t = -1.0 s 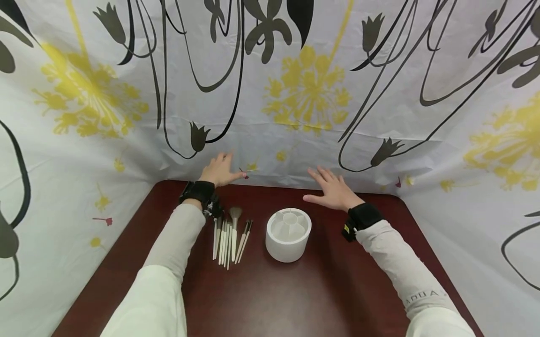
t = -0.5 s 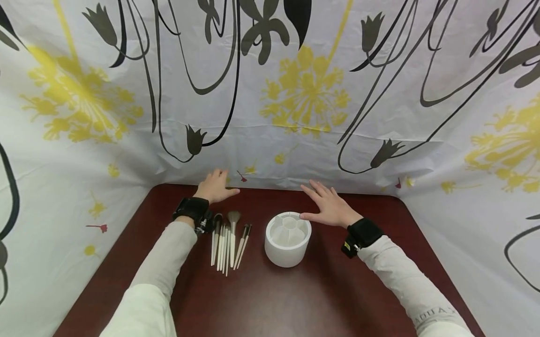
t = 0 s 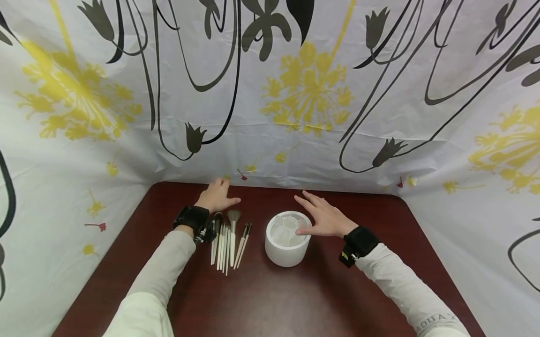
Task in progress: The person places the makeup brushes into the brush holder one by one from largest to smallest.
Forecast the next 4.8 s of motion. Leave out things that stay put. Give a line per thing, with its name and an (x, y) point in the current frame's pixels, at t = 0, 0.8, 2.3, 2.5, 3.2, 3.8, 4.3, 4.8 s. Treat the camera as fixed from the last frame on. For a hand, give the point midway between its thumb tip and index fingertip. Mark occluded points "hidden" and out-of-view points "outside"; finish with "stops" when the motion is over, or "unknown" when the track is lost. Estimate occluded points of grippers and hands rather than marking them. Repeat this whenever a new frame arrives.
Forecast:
large fluffy powder brush: (233, 237) (233, 237) (233, 237) (233, 237) (233, 237) (236, 235) (239, 225) (244, 210)
left hand: (236, 190) (239, 205) (238, 214) (239, 213) (237, 215) (241, 222) (242, 199) (246, 186)
right hand: (300, 215) (294, 226) stops

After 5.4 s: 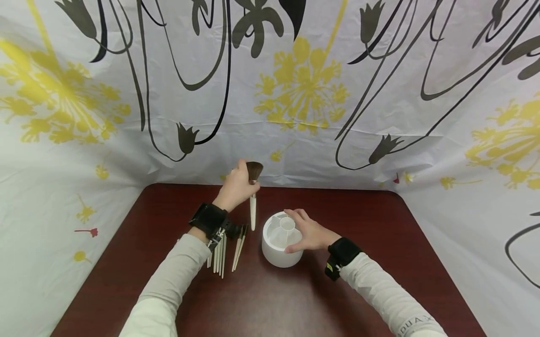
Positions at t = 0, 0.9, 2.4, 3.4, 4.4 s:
large fluffy powder brush: (253, 197) (268, 199) (273, 213) (273, 218) (278, 216)
left hand: (255, 172) (271, 176) (278, 193) (278, 207) (270, 216)

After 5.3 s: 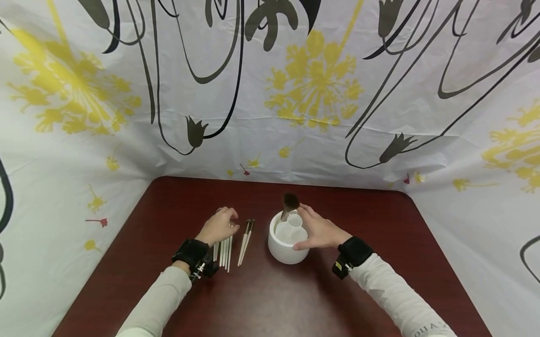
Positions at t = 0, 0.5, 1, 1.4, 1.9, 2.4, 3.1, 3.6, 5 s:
medium angled makeup brush: (216, 245) (216, 245) (216, 245) (216, 245) (216, 245) (216, 245) (220, 233) stops
left hand: (240, 223) (226, 225) (224, 224) (223, 225) (222, 225) (222, 225) (223, 223) (221, 220) (226, 219)

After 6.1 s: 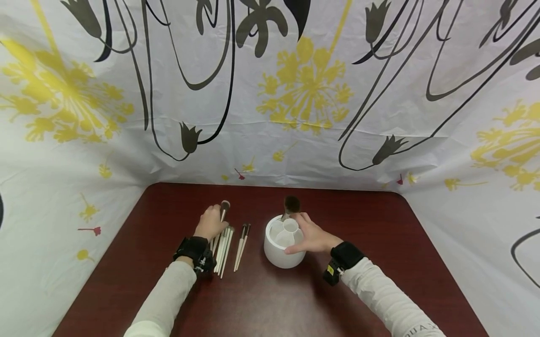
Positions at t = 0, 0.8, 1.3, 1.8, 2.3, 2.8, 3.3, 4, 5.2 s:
medium angled makeup brush: (219, 227) (233, 219) (241, 214) (248, 211) (257, 208) (262, 207) (272, 208) (275, 212) (274, 223)
left hand: (224, 216) (240, 212) (246, 206) (253, 202) (261, 198) (267, 196) (276, 197) (279, 204) (279, 213)

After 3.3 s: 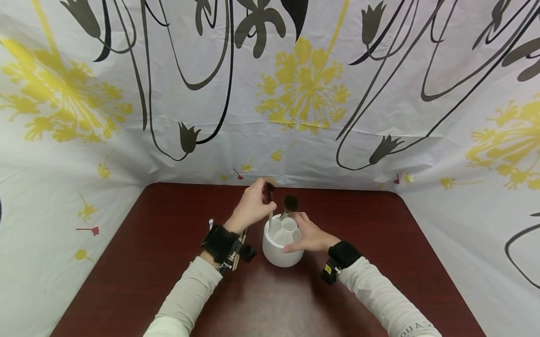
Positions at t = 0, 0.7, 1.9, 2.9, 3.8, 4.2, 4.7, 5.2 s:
medium angled makeup brush: (270, 206) (274, 210) (274, 217) (273, 224) (269, 222) (275, 212) stops
left hand: (275, 196) (278, 203) (277, 212) (277, 220) (267, 222) (244, 217) (233, 210) (236, 220)

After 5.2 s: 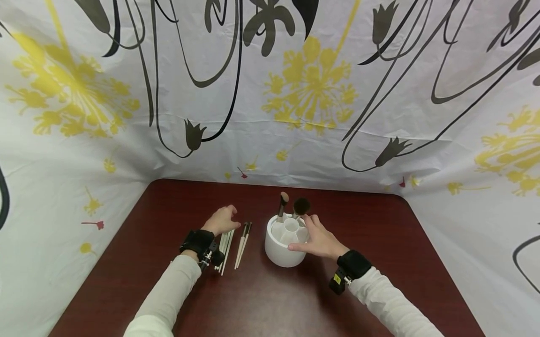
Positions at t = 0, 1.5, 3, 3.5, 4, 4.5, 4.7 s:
thin white-handled makeup brush: (240, 245) (240, 245) (240, 245) (242, 243) (241, 242) (241, 233) (242, 228)
left hand: (240, 219) (246, 229) (248, 231) (248, 231) (248, 228) (247, 217) (248, 212)

